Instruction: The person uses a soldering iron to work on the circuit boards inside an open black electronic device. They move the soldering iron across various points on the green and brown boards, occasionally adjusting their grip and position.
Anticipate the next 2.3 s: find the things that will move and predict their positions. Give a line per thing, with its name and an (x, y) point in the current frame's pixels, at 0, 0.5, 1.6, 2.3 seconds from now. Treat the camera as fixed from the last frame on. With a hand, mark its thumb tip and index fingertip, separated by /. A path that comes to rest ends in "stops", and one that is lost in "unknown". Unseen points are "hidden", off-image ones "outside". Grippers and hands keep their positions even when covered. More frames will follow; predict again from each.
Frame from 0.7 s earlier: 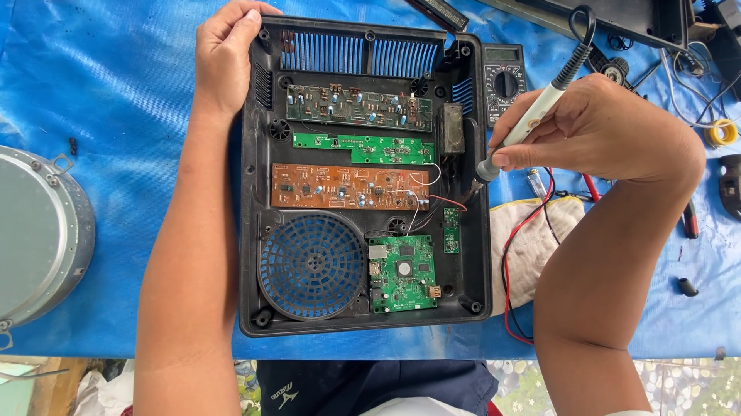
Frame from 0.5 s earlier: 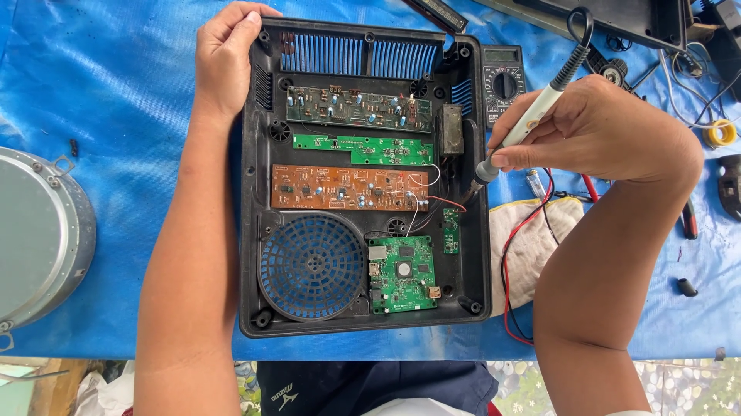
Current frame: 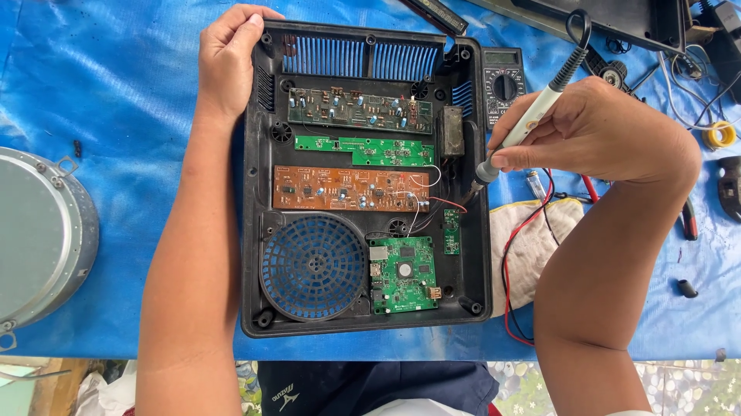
right hand: (507, 166)/(548, 170) (509, 166)/(549, 172) (508, 166)/(565, 171) (508, 166)/(550, 170)

